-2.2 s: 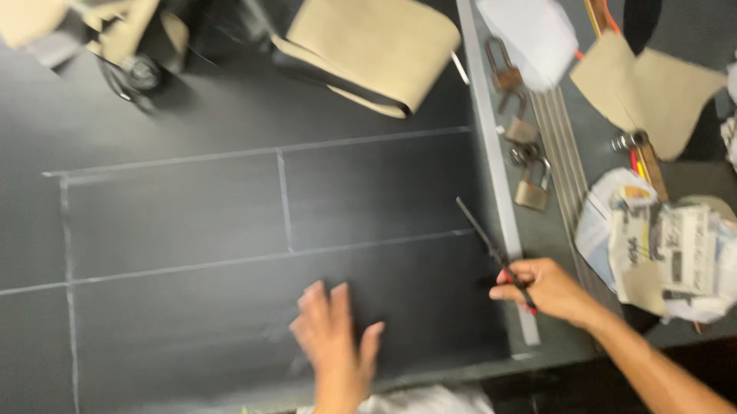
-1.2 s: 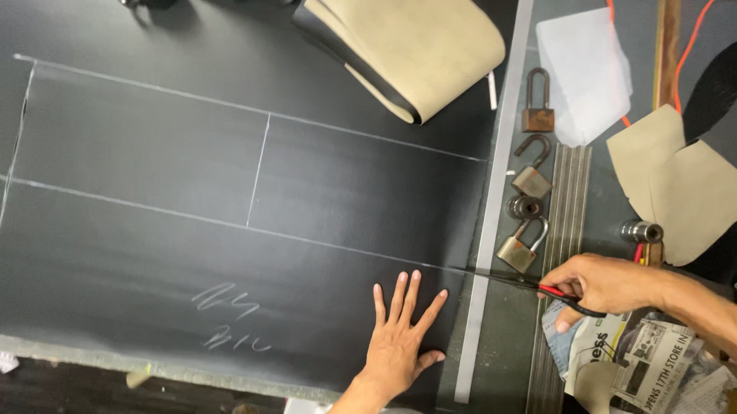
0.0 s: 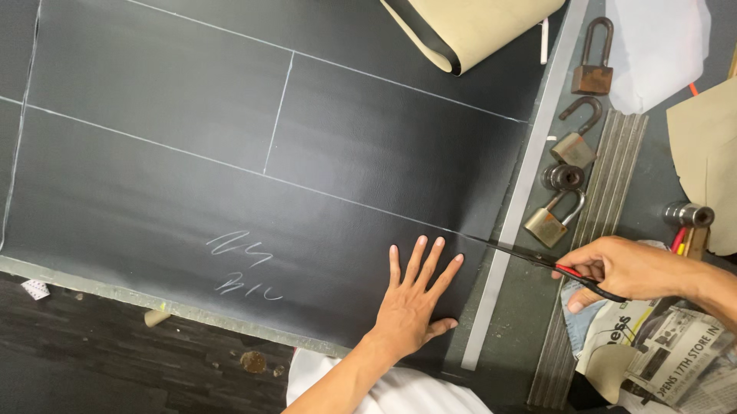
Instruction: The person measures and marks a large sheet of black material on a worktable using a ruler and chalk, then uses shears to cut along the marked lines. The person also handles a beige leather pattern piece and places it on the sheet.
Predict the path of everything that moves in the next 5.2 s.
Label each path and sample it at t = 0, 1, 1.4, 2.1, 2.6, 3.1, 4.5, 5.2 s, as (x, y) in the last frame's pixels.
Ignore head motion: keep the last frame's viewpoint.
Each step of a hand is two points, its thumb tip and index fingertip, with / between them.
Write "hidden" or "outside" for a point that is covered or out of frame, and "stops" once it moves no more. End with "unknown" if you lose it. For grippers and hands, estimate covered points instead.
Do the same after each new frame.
red and black handled shears: (546, 263) (512, 249) (498, 248) (493, 241) (431, 217) (373, 192) (275, 169) (158, 136)
left hand: (456, 327)/(458, 255) (458, 327)/(462, 256) (458, 328)/(463, 257) (467, 331)/(476, 260) (466, 328)/(474, 259) (465, 324)/(474, 252) (282, 268)/(278, 210) (280, 267)/(277, 210)
right hand: (564, 312)/(553, 282) (528, 301)/(530, 272) (518, 296)/(521, 270) (506, 286)/(508, 260) (448, 259)/(452, 240) (388, 232)/(397, 214) (279, 208)/(299, 191) (169, 177)/(193, 159)

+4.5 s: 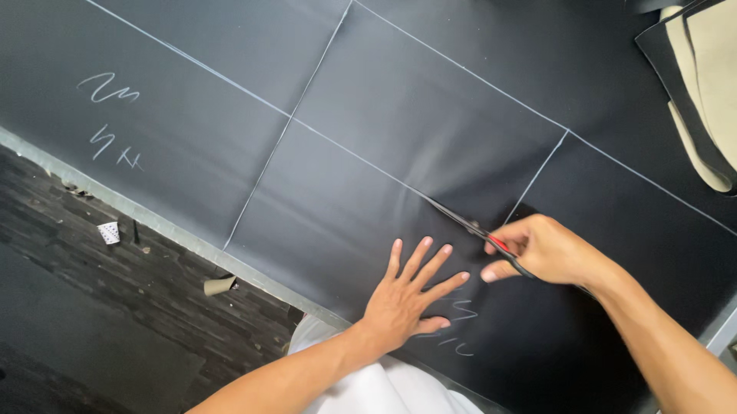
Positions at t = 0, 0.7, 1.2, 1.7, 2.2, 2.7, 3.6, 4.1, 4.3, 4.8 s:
red and black handled shears: (477, 231) (374, 168) (362, 156) (349, 153) (317, 137) (323, 137) (287, 119) (215, 91) (194, 80) (114, 38)
black leather panel chalked 24 B/L: (443, 293) (443, 293) (443, 293) (438, 282) (450, 269) stops
left hand: (447, 327)/(468, 273) (449, 328)/(469, 274) (450, 328)/(471, 275) (421, 329)/(427, 274) (234, 186)/(224, 140) (237, 188)/(227, 142) (235, 184)/(227, 142) (234, 188)/(230, 146) stops
right hand: (482, 277)/(495, 259) (385, 218)/(401, 200) (369, 201)/(380, 184) (356, 194)/(368, 180) (318, 183)/(338, 165) (323, 184)/(343, 167) (282, 165)/(311, 149) (219, 132)/(246, 120) (193, 119)/(227, 103) (122, 80)/(150, 69)

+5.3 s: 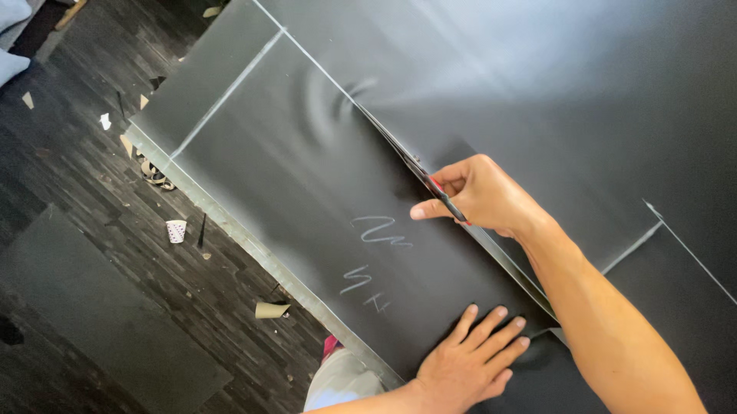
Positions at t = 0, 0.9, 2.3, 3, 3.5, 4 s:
red and black handled shears: (420, 173) (331, 97) (486, 193) outside outside outside
black leather panel chalked 24 4H: (351, 230) (351, 230) (336, 213) outside outside outside
left hand: (510, 377)/(526, 340) (519, 381)/(531, 352) (478, 336)/(505, 311) outside outside outside
right hand: (414, 213)/(442, 210) (318, 144)/(347, 132) (483, 256)/(492, 245) outside outside outside

